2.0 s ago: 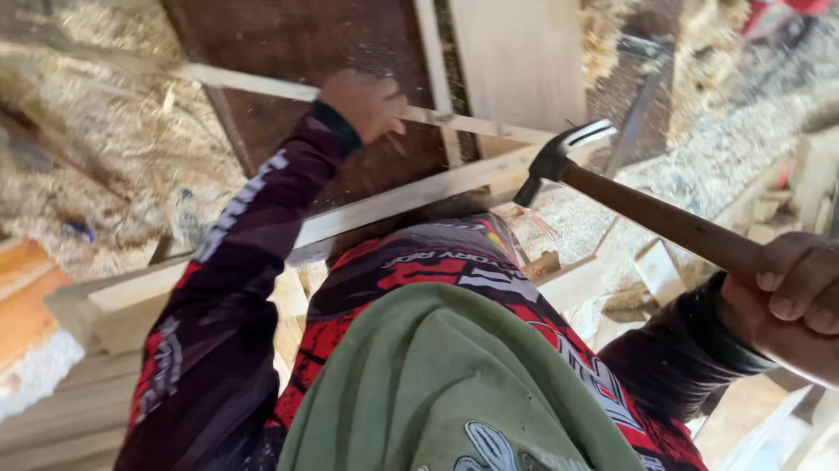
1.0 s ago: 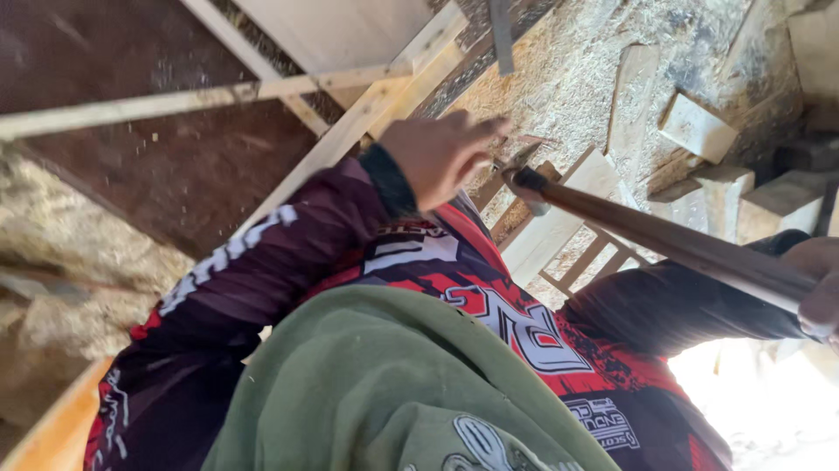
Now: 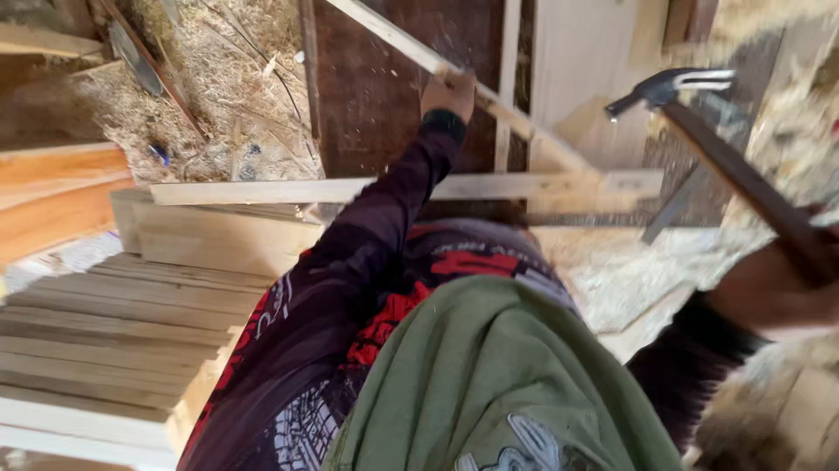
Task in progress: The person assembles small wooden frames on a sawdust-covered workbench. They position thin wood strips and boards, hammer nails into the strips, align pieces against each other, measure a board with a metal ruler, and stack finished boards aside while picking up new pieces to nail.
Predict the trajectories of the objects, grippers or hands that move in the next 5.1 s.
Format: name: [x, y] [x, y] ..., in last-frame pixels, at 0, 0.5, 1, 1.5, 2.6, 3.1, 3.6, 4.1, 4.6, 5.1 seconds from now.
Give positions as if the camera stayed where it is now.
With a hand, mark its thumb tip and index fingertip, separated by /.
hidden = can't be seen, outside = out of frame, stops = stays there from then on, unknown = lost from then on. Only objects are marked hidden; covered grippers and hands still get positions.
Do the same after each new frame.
claw hammer with wooden handle: [728, 164] [660, 168] [648, 200] [638, 191] [609, 186] [604, 168] [696, 164] [717, 155] stops
thin wood strip: [439, 65] [309, 21] outside [360, 33] [363, 10] [377, 20] [373, 85] stops
wide board sled with long nailed crossbar: [590, 118] [590, 118] [590, 118] [590, 118] [590, 118] [590, 118] [590, 118] [585, 132] [577, 132] [545, 122]
left hand: [475, 70]/[456, 83] [346, 14]/[329, 10] [392, 13]/outside [400, 54]/[375, 15] [390, 53]/[365, 14] [395, 51]/[373, 11] [355, 83]/[352, 78] [243, 166]/[242, 194] [169, 165]/[195, 150] [157, 169]/[164, 149]
right hand: outside [732, 307]/[692, 275] [651, 327]/[619, 310] [646, 308]/[614, 299] [600, 277]/[585, 271] [579, 231]/[586, 245] [661, 215]/[649, 225] [595, 200]/[611, 170] [593, 221]/[609, 195] [549, 230]/[566, 204]

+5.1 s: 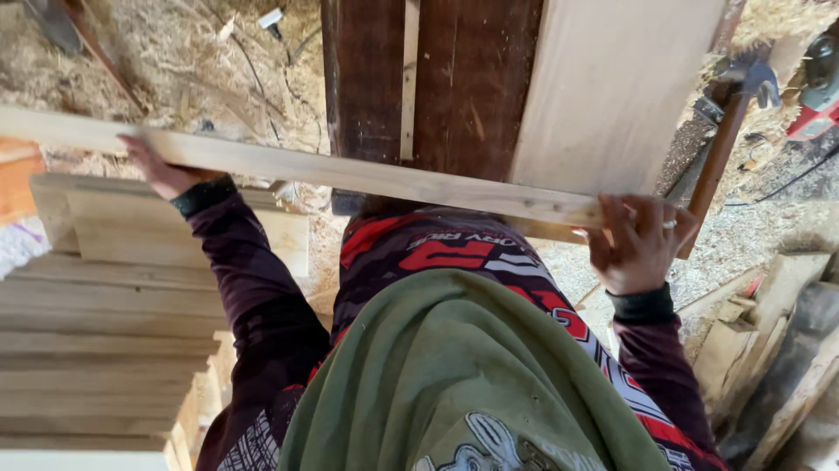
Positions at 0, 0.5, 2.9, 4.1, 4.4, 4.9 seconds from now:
claw hammer with wooden handle: [721, 150] [721, 150] [721, 150] [599, 179] [531, 162] [467, 149]
thin wood strip: [409, 72] [409, 72] [409, 72] [409, 72] [411, 129] [410, 130]
wide board sled with long nailed crossbar: [603, 118] [490, 56] [501, 107] [466, 162] stops
left hand: [116, 144]/[117, 118] [46, 98]/[62, 86] [352, 37]/[357, 36] [388, 109]/[394, 102] [403, 103]/[396, 102] [402, 108]/[406, 101]
right hand: [584, 222]/[604, 198] [505, 152]/[516, 123] [617, 113]/[638, 95] [578, 192]/[586, 189] [528, 192]/[541, 174] [480, 162]/[470, 122]

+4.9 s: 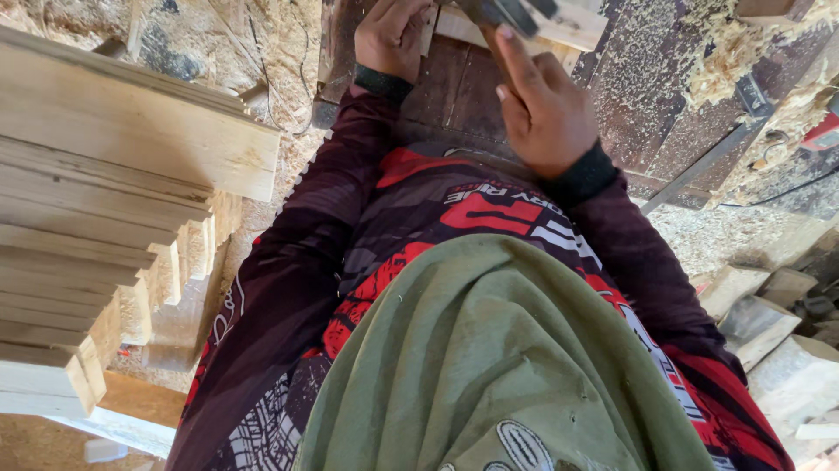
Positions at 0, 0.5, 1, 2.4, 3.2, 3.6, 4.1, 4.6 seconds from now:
claw hammer with wooden handle: [505, 52] [493, 45] [528, 68] [501, 53] [485, 57] [486, 61] [530, 90] [483, 63]
left hand: [417, 7]/outside [420, 6]/outside [430, 59]/[412, 22] stops
right hand: [503, 89]/[508, 26] [491, 91]/[488, 30] [519, 110]/[536, 49] [498, 91]/[499, 32] [498, 104]/[496, 61] [496, 102]/[501, 56] [509, 95]/[525, 60] [480, 98]/[483, 41]

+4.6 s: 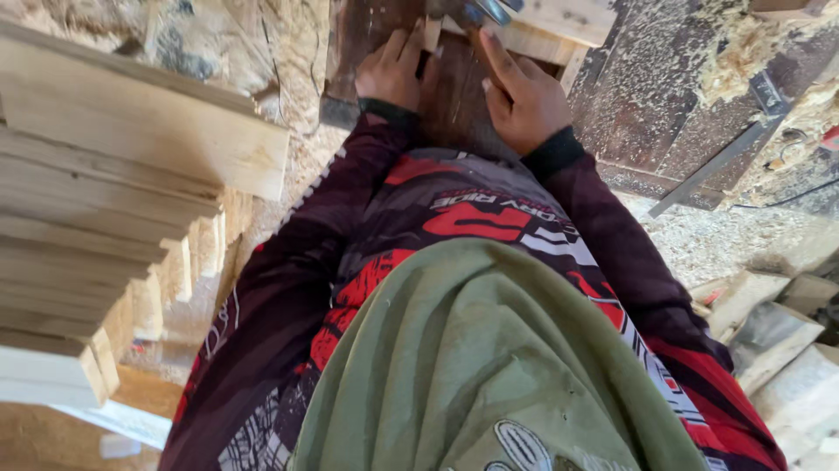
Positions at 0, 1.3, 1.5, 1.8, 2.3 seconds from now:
claw hammer with wooden handle: [488, 55] [612, 162] [620, 156] stops
thin wood strip: [433, 33] outside stops
wide board sled with long nailed crossbar: [544, 18] outside outside outside outside
left hand: [435, 56]/[422, 22] outside outside [443, 83]/[441, 52] outside
right hand: [486, 93]/[490, 35] [605, 154]/[646, 128] [608, 149]/[649, 123] [616, 145]/[656, 115] [618, 137]/[658, 109]

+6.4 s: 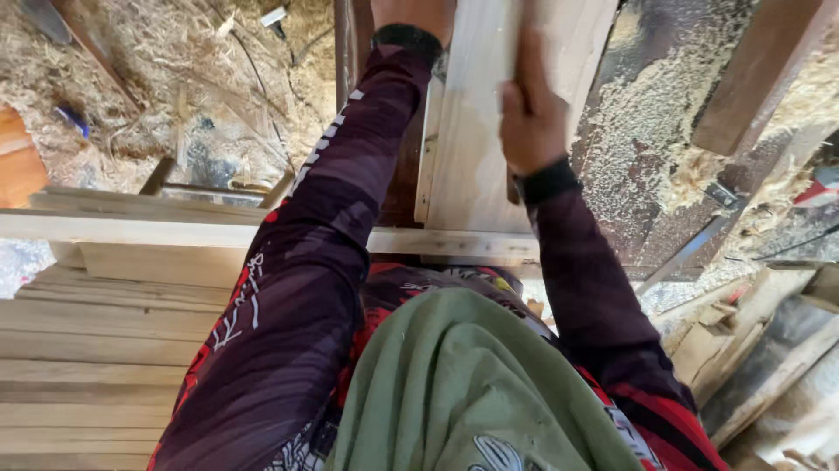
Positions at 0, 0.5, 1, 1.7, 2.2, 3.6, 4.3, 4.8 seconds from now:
claw hammer with wooden handle: [527, 72] [542, 64] [596, 63] [668, 215] [614, 226] [621, 225] [726, 140] [726, 140]
wide board sled with long nailed crossbar: [485, 137] [485, 137] [485, 137] [550, 42] outside [527, 84] [491, 71] [491, 71]
right hand: [520, 81]/[566, 42] [533, 80]/[572, 26] [556, 65]/[619, 12] [630, 248]/[677, 219] [590, 249]/[626, 227] [585, 242]/[626, 226] [568, 288]/[575, 282] [602, 378]/[605, 373]

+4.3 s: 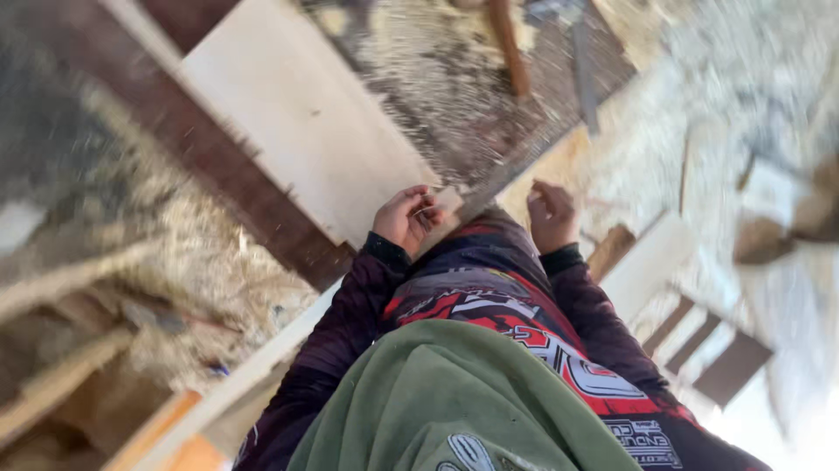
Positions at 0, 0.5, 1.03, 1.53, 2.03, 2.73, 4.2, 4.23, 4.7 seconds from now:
thick pale wooden board: [243, 402] [243, 402] [243, 402] [243, 402] [243, 402] [243, 402] [278, 428] [285, 420] [309, 317]
left hand: [415, 191]/[423, 186] [629, 179]/[640, 149] outside [610, 5]/outside [617, 48]/[618, 28] [443, 227]/[436, 223] outside/[353, 468] outside [268, 442]/[259, 420]
right hand: [536, 185]/[539, 175] [711, 228]/[712, 222] [636, 67]/[604, 80] [652, 60]/[617, 76] [628, 162]/[618, 174] [551, 88]/[553, 94] [248, 457]/[239, 450] [249, 441]/[240, 436] [400, 140]/[398, 144]

